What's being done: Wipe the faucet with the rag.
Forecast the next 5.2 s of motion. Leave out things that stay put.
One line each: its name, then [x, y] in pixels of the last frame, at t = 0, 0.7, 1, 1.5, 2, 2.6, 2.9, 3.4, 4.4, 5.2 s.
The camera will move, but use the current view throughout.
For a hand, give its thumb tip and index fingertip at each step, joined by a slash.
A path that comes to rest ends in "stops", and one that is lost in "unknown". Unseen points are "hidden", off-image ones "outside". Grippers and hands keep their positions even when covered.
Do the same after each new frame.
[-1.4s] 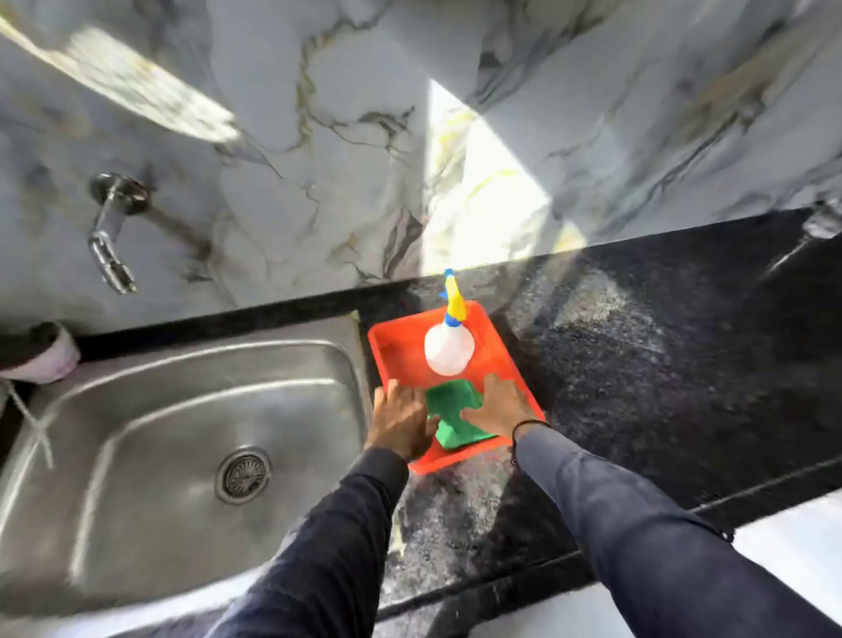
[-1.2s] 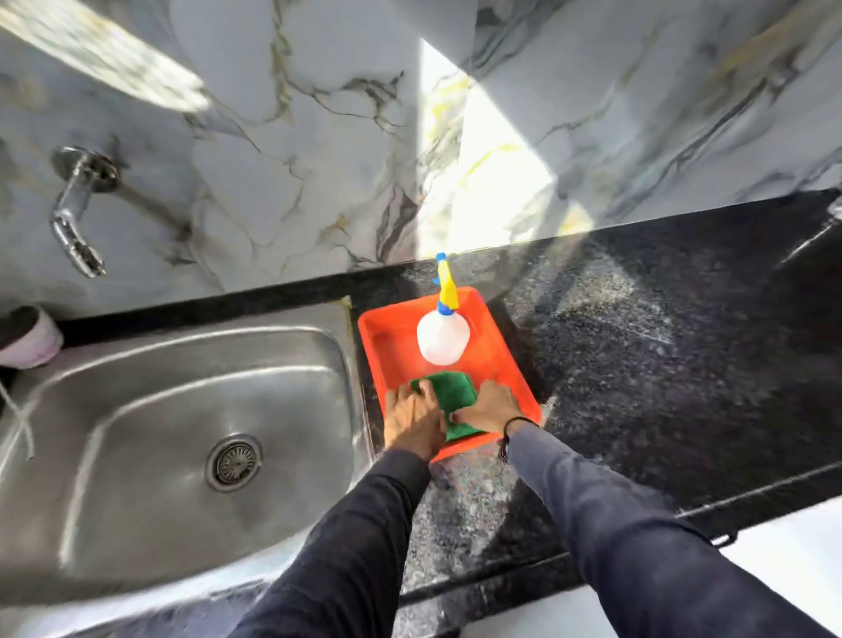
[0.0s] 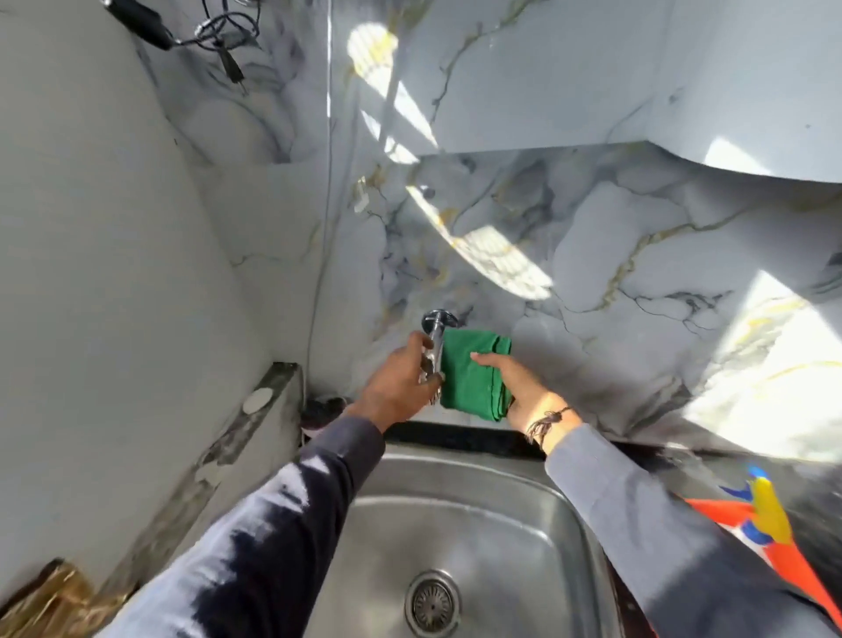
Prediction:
green rag: [475, 374] [422, 324] [427, 332] [437, 338] [441, 343] [431, 337] [453, 345] [426, 332] [429, 330] [424, 376]
left hand: [434, 377]/[426, 350] [426, 260]/[450, 231] stops
right hand: [463, 358]/[470, 361] [430, 306]/[425, 331] [429, 314]/[454, 322] [434, 320]/[435, 331] [443, 327]/[428, 334] [429, 323]/[439, 334] [429, 317]/[434, 315] [422, 314]/[442, 329] [423, 324]/[441, 331] [411, 383]/[448, 359]

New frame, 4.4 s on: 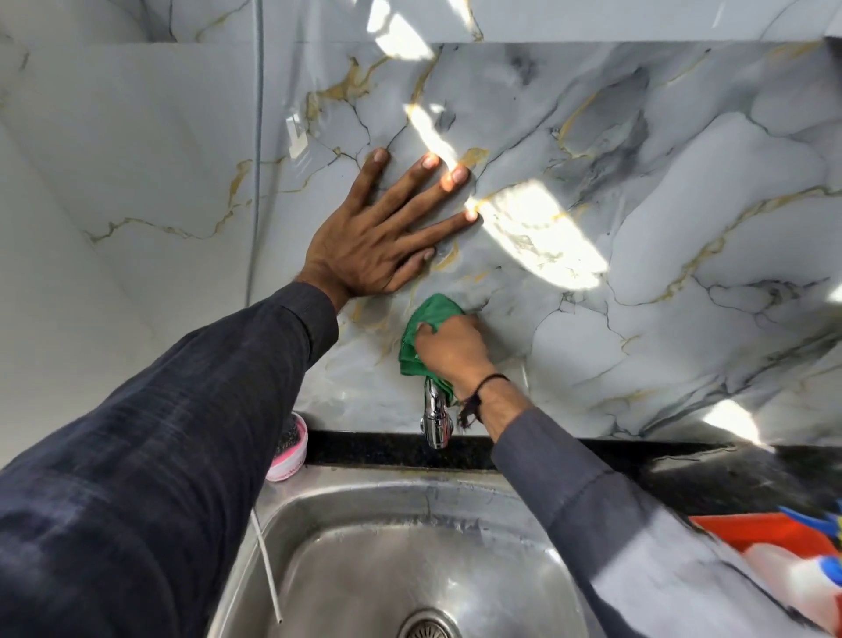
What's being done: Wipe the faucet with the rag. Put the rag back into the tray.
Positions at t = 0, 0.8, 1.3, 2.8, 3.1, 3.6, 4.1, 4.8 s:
green rag: [426, 335] [433, 413] [469, 466] [417, 309] [421, 320] [452, 331] [510, 384] [810, 590]
left hand: [430, 239]/[471, 193] [433, 243]/[474, 196] [432, 241]/[472, 194] [431, 243]/[471, 196] [427, 239]/[469, 194] [428, 239]/[467, 192] [442, 271]/[460, 208] [787, 548]/[797, 547]
right hand: [418, 328]/[439, 334] [412, 421]/[464, 383] [462, 478]/[489, 429] [424, 321]/[420, 321] [437, 321]/[416, 320] [473, 356]/[457, 311] [504, 403]/[524, 362] outside/[781, 564]

